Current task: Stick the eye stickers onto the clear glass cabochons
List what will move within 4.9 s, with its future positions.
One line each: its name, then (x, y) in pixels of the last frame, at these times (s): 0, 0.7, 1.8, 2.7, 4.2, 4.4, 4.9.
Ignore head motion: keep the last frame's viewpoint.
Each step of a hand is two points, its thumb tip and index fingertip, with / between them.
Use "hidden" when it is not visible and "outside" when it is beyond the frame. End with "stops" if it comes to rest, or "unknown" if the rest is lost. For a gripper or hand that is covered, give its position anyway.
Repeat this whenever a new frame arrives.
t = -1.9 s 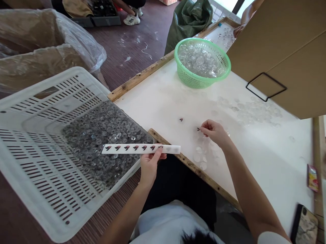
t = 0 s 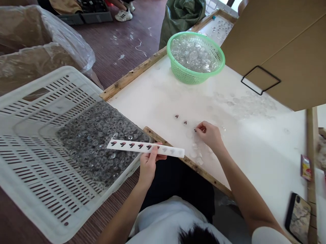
white eye sticker strip: (146, 148) (144, 152) (148, 149) (154, 151) (159, 153) (160, 153) (164, 156)
glass cabochon with eye sticker: (196, 130) (193, 127) (173, 123) stops
glass cabochon with eye sticker: hidden hidden hidden (203, 123) (191, 121) stops
glass cabochon with eye sticker: hidden hidden hidden hidden (192, 135) (187, 135) (184, 132)
left hand: (157, 147)/(161, 145) (155, 151)/(160, 147) (157, 151)/(158, 143) (155, 151)/(160, 148) (153, 151)/(159, 150) (153, 150)/(160, 149) (159, 154)/(157, 143)
right hand: (198, 130)/(198, 130) (197, 127)/(196, 128) (168, 149)/(164, 149) (204, 121)/(205, 123) (193, 133)/(195, 135) (190, 133)/(191, 135) (173, 144)/(171, 143)

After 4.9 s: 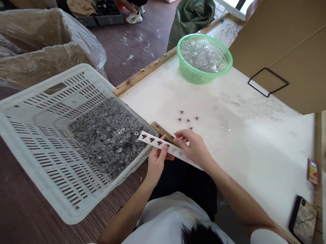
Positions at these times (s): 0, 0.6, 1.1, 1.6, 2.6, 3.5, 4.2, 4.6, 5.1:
white eye sticker strip: (171, 148) (175, 154) (176, 152) (176, 154) (180, 155) (176, 153) (185, 160) (186, 164) (173, 148)
glass cabochon with eye sticker: hidden (204, 134) (195, 131) (193, 125) stops
glass cabochon with eye sticker: hidden hidden hidden hidden (197, 140) (190, 133) stops
glass cabochon with eye sticker: hidden hidden hidden hidden hidden hidden (207, 135) (195, 130) (195, 131)
left hand: (166, 147)/(164, 137) (162, 145)/(168, 143) (164, 144)/(167, 139) (168, 148)/(169, 141) (166, 145)/(170, 140) (168, 148)/(172, 147) (167, 146)/(171, 143) (169, 149)/(172, 145) (178, 154)/(176, 149)
right hand: (180, 138)/(177, 137) (205, 131)/(207, 134) (198, 130)/(196, 130) (175, 148)/(174, 147) (198, 139)/(197, 140) (176, 149)/(173, 150) (208, 134)/(210, 136) (198, 129)/(196, 125) (175, 145)/(172, 147)

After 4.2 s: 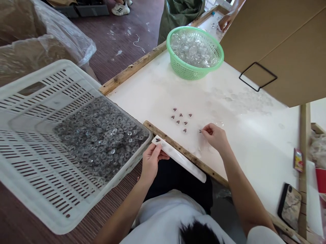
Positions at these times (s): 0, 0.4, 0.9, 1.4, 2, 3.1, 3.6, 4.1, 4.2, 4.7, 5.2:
white eye sticker strip: (179, 159) (181, 163) (167, 148) (179, 159) (183, 162) (137, 154) (137, 152) (140, 151) (140, 151) (137, 151) (137, 150)
glass cabochon with eye sticker: (201, 131) (189, 128) (191, 131) stops
left hand: (161, 146)/(164, 142) (162, 149)/(166, 144) (172, 153)/(170, 148) (168, 150)/(167, 142) (170, 152)/(167, 143) (163, 153)/(163, 143) (163, 148)/(163, 141) (162, 146)/(163, 139) (162, 147)/(163, 140) (160, 146)/(160, 141) (160, 145)/(159, 140)
right hand: (202, 131)/(204, 133) (192, 126)/(190, 122) (168, 144)/(165, 146) (206, 121)/(208, 122) (196, 120)/(193, 118) (176, 144)/(173, 145) (178, 143)/(175, 144) (180, 142)/(176, 143) (181, 143)/(177, 144) (211, 128)/(211, 129) (208, 129)/(209, 130)

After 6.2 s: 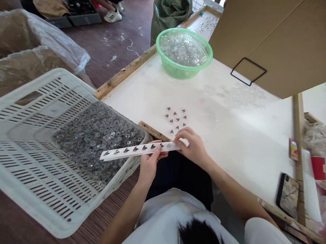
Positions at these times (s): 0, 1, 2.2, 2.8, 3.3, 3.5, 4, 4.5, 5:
white eye sticker strip: (141, 150) (137, 150) (140, 147) (142, 146) (148, 148) (150, 149) (149, 146) (150, 147) (159, 148)
glass cabochon with eye sticker: hidden hidden (197, 135) (188, 129) stops
glass cabochon with eye sticker: hidden hidden hidden hidden hidden hidden (198, 143) (186, 134) (189, 136)
left hand: (161, 147)/(160, 142) (157, 146)/(157, 141) (152, 144)/(158, 141) (154, 145)/(158, 139) (156, 148)/(160, 142) (157, 148)/(162, 142) (154, 145)/(159, 141) (155, 146)/(158, 140) (155, 149)/(159, 140)
right hand: (179, 137)/(179, 139) (190, 119)/(189, 113) (198, 134)/(199, 136) (192, 128)/(188, 126) (169, 147)/(165, 148) (172, 148)/(169, 150) (200, 142)/(201, 145) (190, 133)/(189, 132) (165, 148)/(162, 148)

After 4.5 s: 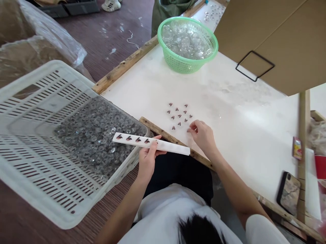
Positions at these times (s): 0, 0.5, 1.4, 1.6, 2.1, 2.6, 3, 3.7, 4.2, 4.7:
white eye sticker strip: (151, 144) (160, 145) (163, 146) (158, 146) (155, 148) (154, 146) (160, 146) (166, 149) stops
glass cabochon with eye sticker: hidden hidden hidden hidden (191, 142) (180, 132) stops
glass cabochon with eye sticker: hidden hidden hidden hidden hidden hidden hidden (199, 147) (191, 141) (186, 135)
left hand: (156, 142)/(160, 137) (157, 146)/(161, 137) (162, 144)/(165, 141) (156, 144)/(158, 141) (153, 146)/(155, 142) (152, 144)/(155, 140) (155, 144)/(157, 136) (156, 145)/(160, 139) stops
right hand: (192, 130)/(191, 129) (167, 144)/(164, 145) (177, 144)/(175, 146) (199, 135)/(200, 137) (193, 142)/(194, 144) (184, 130)/(181, 128) (164, 145)/(162, 144) (202, 145)/(203, 148) (193, 141)/(192, 141) (190, 136)/(190, 134)

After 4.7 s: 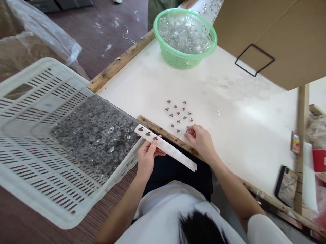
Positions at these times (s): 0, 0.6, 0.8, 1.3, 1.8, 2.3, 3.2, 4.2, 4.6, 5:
white eye sticker strip: (166, 147) (166, 150) (166, 150) (163, 155) (164, 159) (165, 161) (163, 158) (162, 155) (164, 159) (164, 159)
glass cabochon with eye sticker: (185, 133) (187, 133) (189, 134) (188, 133) (189, 134) (176, 147) (176, 144) (173, 144) (176, 143) (182, 141)
left hand: (156, 142)/(160, 137) (157, 144)/(161, 139) (157, 145)/(161, 140) (163, 147)/(165, 147) (172, 146)/(171, 142) (173, 146)/(174, 149) (171, 144)/(172, 146) (172, 144)/(172, 146) (171, 143)/(171, 149) (171, 142)/(172, 145)
right hand: (189, 133)/(189, 132) (191, 134)/(190, 133) (193, 135)/(191, 134) (190, 133)/(191, 134) (192, 134)/(191, 136) (181, 144)/(181, 148) (179, 141)/(181, 145) (177, 142)/(178, 145) (171, 149)/(176, 140) (184, 137)/(184, 137)

